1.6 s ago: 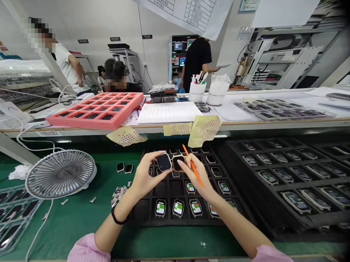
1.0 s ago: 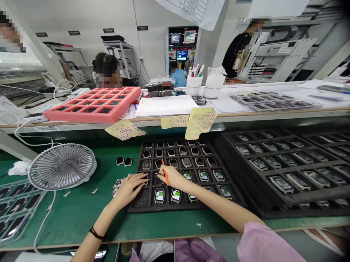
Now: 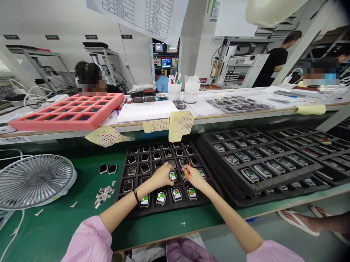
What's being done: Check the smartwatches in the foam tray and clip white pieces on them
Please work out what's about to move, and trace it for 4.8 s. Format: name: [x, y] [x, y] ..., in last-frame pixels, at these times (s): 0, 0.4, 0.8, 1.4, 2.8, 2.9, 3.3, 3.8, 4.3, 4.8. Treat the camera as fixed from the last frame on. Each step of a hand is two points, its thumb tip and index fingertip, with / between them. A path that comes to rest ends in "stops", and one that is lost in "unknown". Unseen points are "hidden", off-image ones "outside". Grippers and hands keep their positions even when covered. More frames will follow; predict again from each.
orange stylus stick: [188, 171] [189, 155] [171, 146] [169, 149] [171, 147] [172, 146] [177, 144] [169, 147] stops
square smartwatch body: [172, 175] [161, 155] [148, 154] [147, 153] [147, 152] [143, 149] [143, 149] [148, 150] [149, 152] [150, 153]
square smartwatch body: [185, 173] [178, 157] [160, 151] [157, 151] [159, 151] [159, 148] [163, 145] [158, 148] [159, 150] [160, 151]
left hand: [171, 183]/[174, 173] [165, 161]/[163, 149] [150, 150]/[154, 148] [152, 152]/[153, 149] [147, 150]/[152, 146] [146, 155]/[149, 143] [148, 160]/[148, 143] [154, 156]/[154, 147] [153, 153]/[155, 147] [152, 152]/[155, 149]
right hand: [183, 169]/[183, 172] [179, 153]/[177, 153] [160, 149]/[160, 146] [159, 153]/[158, 147] [161, 150]/[159, 146] [162, 154]/[161, 144] [166, 154]/[165, 141] [160, 153]/[159, 145] [159, 151]/[160, 146] [161, 148]/[160, 147]

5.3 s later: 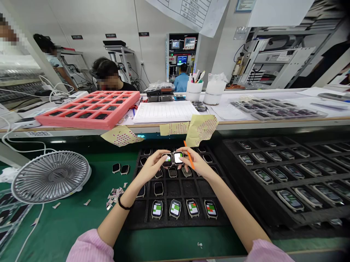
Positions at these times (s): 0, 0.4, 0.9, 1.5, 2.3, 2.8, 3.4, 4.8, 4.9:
right hand: [178, 158]/[177, 152] [178, 162]/[177, 152] [180, 154]/[179, 153] [178, 158]/[179, 153] [181, 153]/[181, 153] [177, 164]/[180, 153] [180, 154]/[181, 154] [182, 151]/[183, 153] [182, 151]/[181, 153]

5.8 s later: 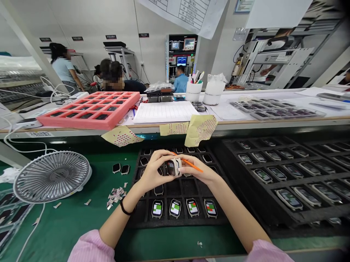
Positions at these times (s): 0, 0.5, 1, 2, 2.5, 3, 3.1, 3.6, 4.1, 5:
orange stylus stick: [189, 164] [188, 165] [190, 166] [216, 172] [218, 176] [216, 175] [217, 176] [209, 162] [193, 167] [198, 163]
square smartwatch body: [177, 167] [178, 169] [178, 170] [176, 166] [177, 168] [180, 168] [180, 169] [178, 163] [180, 160] [182, 159]
left hand: [175, 173]/[177, 159] [174, 173]/[178, 161] [175, 175]/[178, 161] [173, 174]/[175, 158] [174, 174]/[176, 159] [176, 175]/[179, 160] [176, 176]/[179, 160] [176, 170]/[176, 157] [177, 169]/[177, 157] [174, 168]/[168, 153]
right hand: [178, 171]/[171, 161] [176, 173]/[170, 162] [179, 174]/[170, 162] [215, 162]/[193, 174] [215, 163]/[191, 174] [212, 164]/[191, 177] [212, 164]/[191, 177] [198, 157]/[192, 166] [176, 168]/[192, 169] [185, 158]/[196, 166]

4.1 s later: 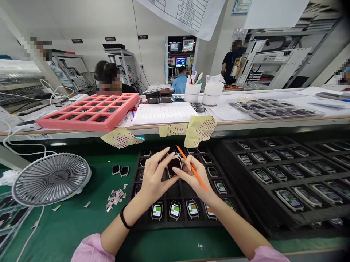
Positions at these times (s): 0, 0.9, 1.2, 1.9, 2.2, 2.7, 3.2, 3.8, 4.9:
orange stylus stick: [192, 168] [197, 164] [199, 164] [210, 181] [225, 182] [226, 182] [194, 175] [190, 151] [191, 155]
square smartwatch body: [174, 168] [170, 166] [169, 164] [173, 188] stops
square smartwatch body: [179, 162] [181, 160] [183, 160] [189, 188] stops
square smartwatch body: [156, 210] [156, 210] [156, 210] [156, 210] [158, 209] [161, 211] [168, 179] [164, 164] [168, 161]
square smartwatch body: [220, 187] [220, 187] [220, 187] [220, 186] [219, 186] [220, 185] [188, 179] [179, 156] [179, 158]
left hand: [176, 170]/[176, 158] [173, 170]/[167, 155] [173, 168]/[167, 153] [168, 192]/[165, 189] [160, 210]/[158, 204] [161, 222]/[164, 205] [173, 187]/[170, 169] [167, 156]/[168, 155] [173, 161]/[170, 156]
right hand: [175, 169]/[191, 170] [184, 159]/[195, 168] [185, 158]/[196, 167] [199, 178]/[207, 186] [222, 179]/[220, 183] [219, 178]/[214, 180] [186, 172]/[183, 174] [180, 154]/[176, 148] [181, 158]/[175, 148]

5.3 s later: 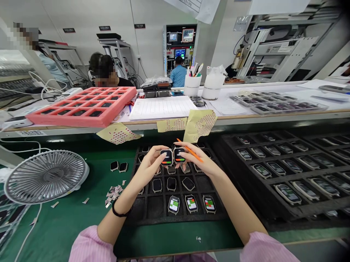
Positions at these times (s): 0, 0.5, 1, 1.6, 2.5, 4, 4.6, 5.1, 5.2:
left hand: [168, 153]/[168, 150] [165, 152]/[167, 149] [171, 160]/[168, 149] [167, 154]/[168, 150] [170, 160]/[167, 148] [169, 154]/[168, 156] [170, 155]/[167, 155] [172, 161]/[170, 151] [173, 162]/[170, 151]
right hand: [180, 153]/[174, 143] [182, 151]/[174, 144] [180, 158]/[174, 143] [180, 155]/[174, 142] [180, 160]/[175, 142] [178, 152]/[174, 144] [178, 154]/[173, 144] [176, 160]/[174, 143] [176, 160]/[174, 143]

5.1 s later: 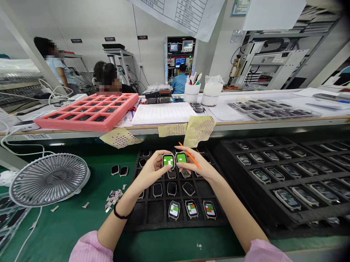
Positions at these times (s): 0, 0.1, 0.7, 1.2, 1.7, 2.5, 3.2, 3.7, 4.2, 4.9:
orange stylus stick: [190, 155] [190, 155] [190, 154] [192, 154] [192, 155] [186, 158] [192, 165] [190, 167] [221, 170] [226, 184]
square smartwatch body: [168, 162] [168, 162] [168, 163] [168, 159] [166, 159] [171, 165] [171, 170] [172, 171] [168, 171] [170, 175]
square smartwatch body: [182, 159] [182, 159] [181, 160] [183, 158] [181, 159] [179, 162] [178, 169] [179, 168] [176, 169] [178, 173]
left hand: [173, 165]/[171, 155] [173, 165]/[171, 155] [170, 158]/[171, 156] [170, 161]/[170, 151] [172, 164]/[169, 152] [174, 170]/[174, 157] [178, 175]/[179, 161] [178, 173]/[181, 160] [178, 176]/[176, 161] [179, 178]/[178, 163]
right hand: [177, 164]/[174, 148] [177, 164]/[174, 147] [179, 157]/[174, 148] [183, 153]/[177, 145] [181, 154]/[174, 147] [175, 159]/[171, 151] [179, 173]/[170, 163] [175, 174]/[171, 163] [221, 158]/[198, 168] [219, 170]/[197, 185]

